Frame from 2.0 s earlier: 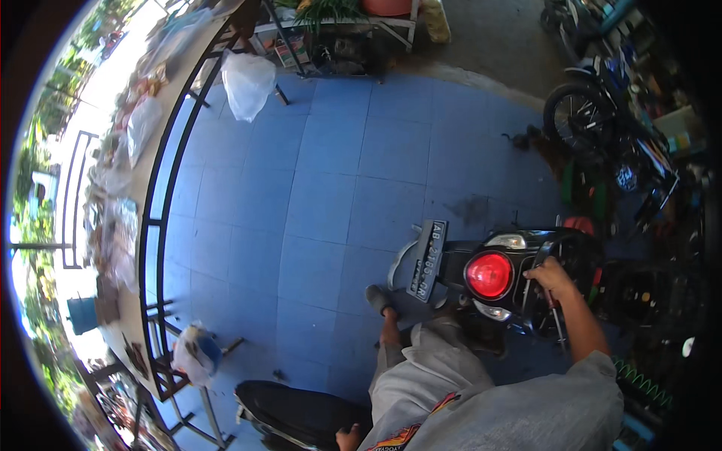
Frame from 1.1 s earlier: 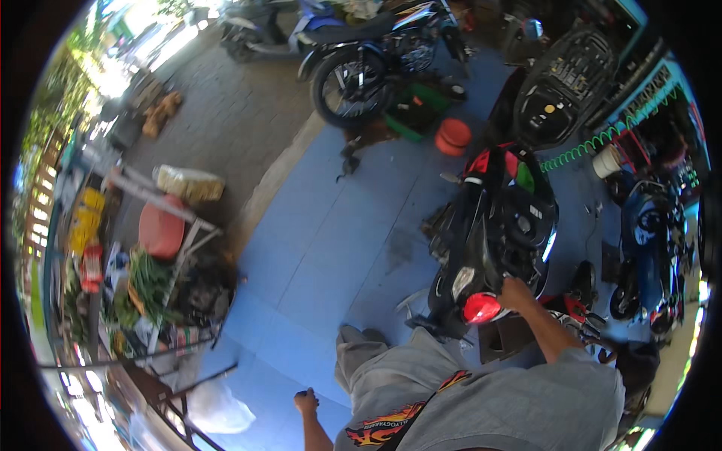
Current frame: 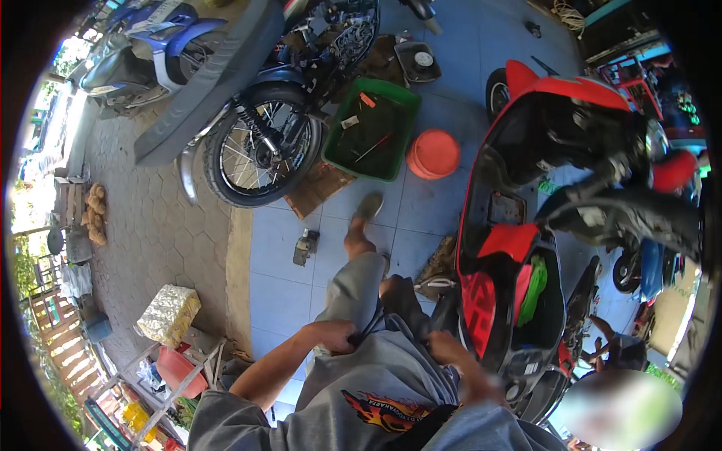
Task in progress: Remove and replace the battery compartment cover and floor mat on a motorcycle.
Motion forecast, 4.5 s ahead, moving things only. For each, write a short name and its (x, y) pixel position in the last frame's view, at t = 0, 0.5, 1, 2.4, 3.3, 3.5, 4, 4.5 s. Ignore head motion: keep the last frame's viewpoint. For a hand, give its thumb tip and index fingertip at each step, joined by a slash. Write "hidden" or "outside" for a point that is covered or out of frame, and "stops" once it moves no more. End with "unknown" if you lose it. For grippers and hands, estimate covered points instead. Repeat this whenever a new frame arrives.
green plastic tool tub: (371, 130) (369, 126) (375, 106) (378, 54) stops
round red plastic stool: (433, 154) (428, 149) (430, 159) (448, 154) (453, 141) stops
grey parts tray: (417, 63) (417, 63) (417, 63) (411, 102) (399, 110) stops
left hand: (353, 351)/(352, 348) (355, 179)/(356, 159) (374, 147)/(375, 142) (406, 132)/(402, 126) (400, 112)/(407, 97) (392, 127)/(396, 125) (392, 123)/(393, 119) (395, 133)/(392, 134)
right hand: (425, 349)/(422, 339) (420, 135)/(424, 126) (421, 144)/(425, 135) (434, 143)/(449, 133) (417, 143)/(420, 138) (410, 143)/(414, 139) stops

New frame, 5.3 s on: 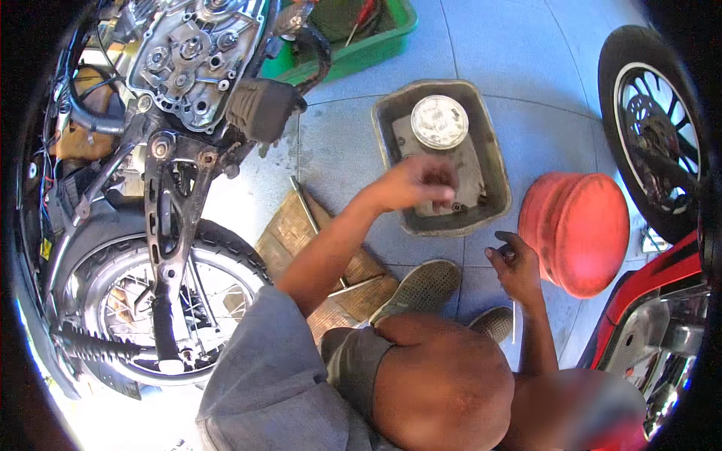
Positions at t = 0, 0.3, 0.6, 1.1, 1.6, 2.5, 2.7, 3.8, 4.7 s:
red-handled screwdriver: (514, 316) (513, 307) hidden hidden hidden hidden hidden hidden outside
grey parts tray: (441, 158) (441, 158) (441, 158) (441, 158) (443, 187) (442, 187) (437, 183) (404, 131) (503, 168)
small can with white lid: (439, 122) (439, 122) (439, 122) (445, 123) (448, 161) (463, 151) stops
left hand: (447, 209)/(455, 200) (395, 100)/(408, 108) (400, 71)/(395, 95) (452, 126)/(410, 96) (427, 195)/(413, 138) (436, 228)/(427, 220) (424, 216)/(419, 219) (414, 194)/(414, 196) (636, 331)/(641, 329)
right hand: (489, 253)/(498, 236) (485, 247)/(495, 231) (489, 251)/(500, 238) (480, 254)/(492, 242) (481, 257)/(489, 247) (477, 257)/(485, 258) (472, 255)/(480, 251) (500, 240)/(503, 224) unknown

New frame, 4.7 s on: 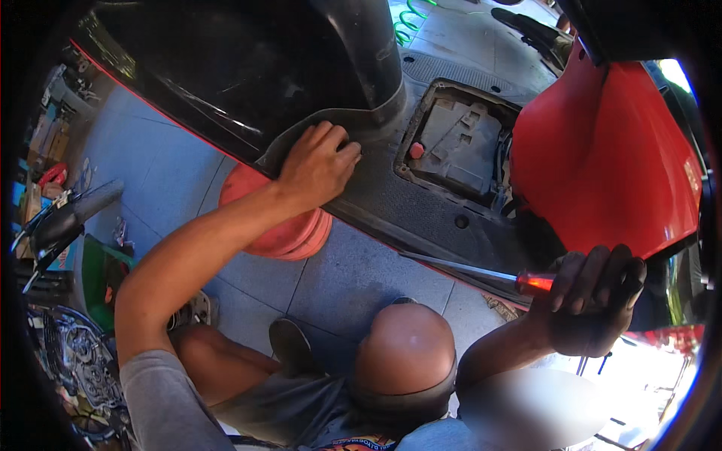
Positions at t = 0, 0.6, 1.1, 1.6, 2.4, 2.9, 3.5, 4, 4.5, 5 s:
red-handled screwdriver: (508, 277) (567, 318) (509, 327) (533, 297) (541, 309) outside outside outside outside (394, 11)
left hand: (356, 157)/(355, 149) (518, 64)/(514, 62) (581, 52)/(577, 44) (592, 62)/(589, 54) (593, 78)/(592, 65) (591, 79)/(589, 66) (574, 60)/(578, 55) (572, 58)/(578, 57) (574, 59)/(580, 62) (586, 65)/(577, 51)

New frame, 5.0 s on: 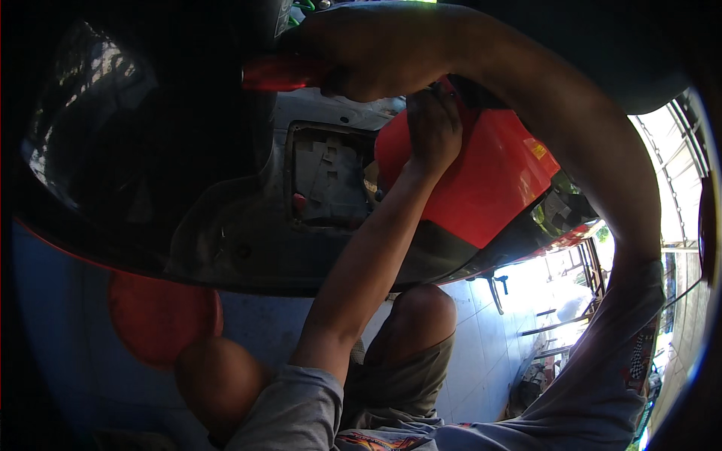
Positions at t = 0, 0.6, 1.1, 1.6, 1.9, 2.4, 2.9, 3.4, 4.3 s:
red-handled screwdriver: (316, 74) (298, 71) (305, 74) (308, 110) (319, 76) (370, 11) (334, 8) (317, 32) (322, 65)
left hand: (443, 93)/(435, 83) (463, 110)/(456, 91) (463, 103)/(448, 91) (425, 98)/(417, 100) (440, 91)/(422, 90) (451, 73)/(433, 72) (450, 84)/(436, 84) (446, 84)/(438, 88) (434, 83)/(418, 98)
right hand: (304, 95)/(315, 83) (322, 73)/(322, 55) (334, 100)/(324, 74) (326, 117)/(328, 93) (349, 86)/(347, 62) (373, 31)/(385, 19) (356, 28)/(368, 13) (341, 55)/(354, 35) (355, 81)/(357, 58)

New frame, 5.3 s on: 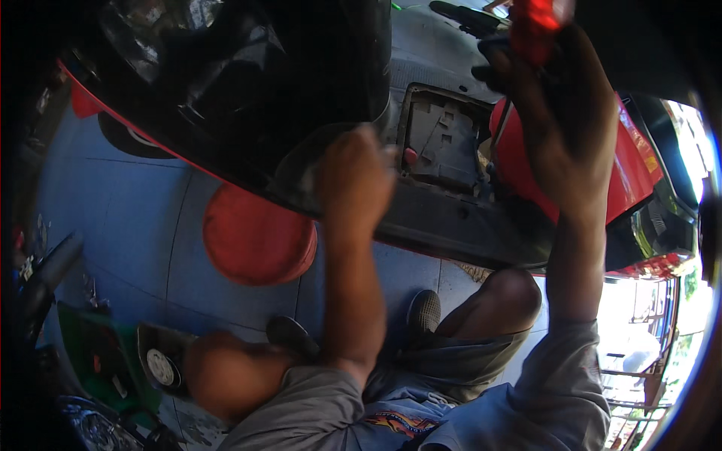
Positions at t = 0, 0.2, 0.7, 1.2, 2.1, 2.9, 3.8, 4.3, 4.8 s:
red-handled screwdriver: (525, 62) (590, 122) (627, 162) (611, 199) (601, 167) (430, 117) (394, 134) (401, 139) (399, 140)
left hand: (392, 152)/(373, 133) (330, 170)/(323, 159) (343, 158)/(339, 144) (468, 161)/(478, 160) (487, 175)/(494, 165) (493, 181)/(489, 171) (498, 182)/(495, 167) (501, 179)/(499, 169) (488, 170)/(487, 169)
right hand: (500, 64)/(518, 24) (581, 116)/(587, 82) (656, 168)/(643, 139) (654, 212)/(653, 190) (645, 167)/(632, 127) (415, 115)/(406, 110) (402, 161)/(394, 149) (401, 159)/(398, 150) (388, 149)/(367, 117)

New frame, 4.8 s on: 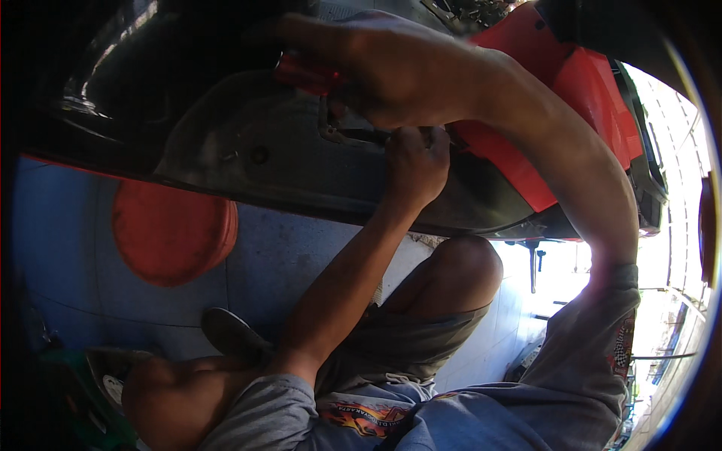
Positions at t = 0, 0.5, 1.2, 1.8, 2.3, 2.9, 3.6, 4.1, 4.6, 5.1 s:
red-handled screwdriver: (329, 81) hidden hidden hidden hidden hidden (337, 104) (521, 83) (518, 127) (543, 149)
small metal screw: (227, 156) (227, 156) (227, 156) (227, 156) (227, 156) (227, 156) (227, 156) (225, 151) (222, 147) (220, 142)
left hand: (438, 124)/(435, 122) (437, 126)/(432, 124) (430, 121)/(433, 119) (438, 137)/(426, 114) (429, 118)/(431, 122) (445, 132)/(435, 116) (438, 137)/(428, 124) (339, 102)/(331, 90) (327, 99)/(321, 83) (226, 163)/(232, 152)
right hand: (312, 93)/(285, 54) (321, 98)/(286, 75) (306, 118)/(287, 91) (318, 103)/(303, 88) (313, 104)/(304, 97) (305, 108)/(303, 88) (327, 113)/(275, 85) (525, 32)/outside (541, 79)/(555, 32) (587, 125)/(604, 83)

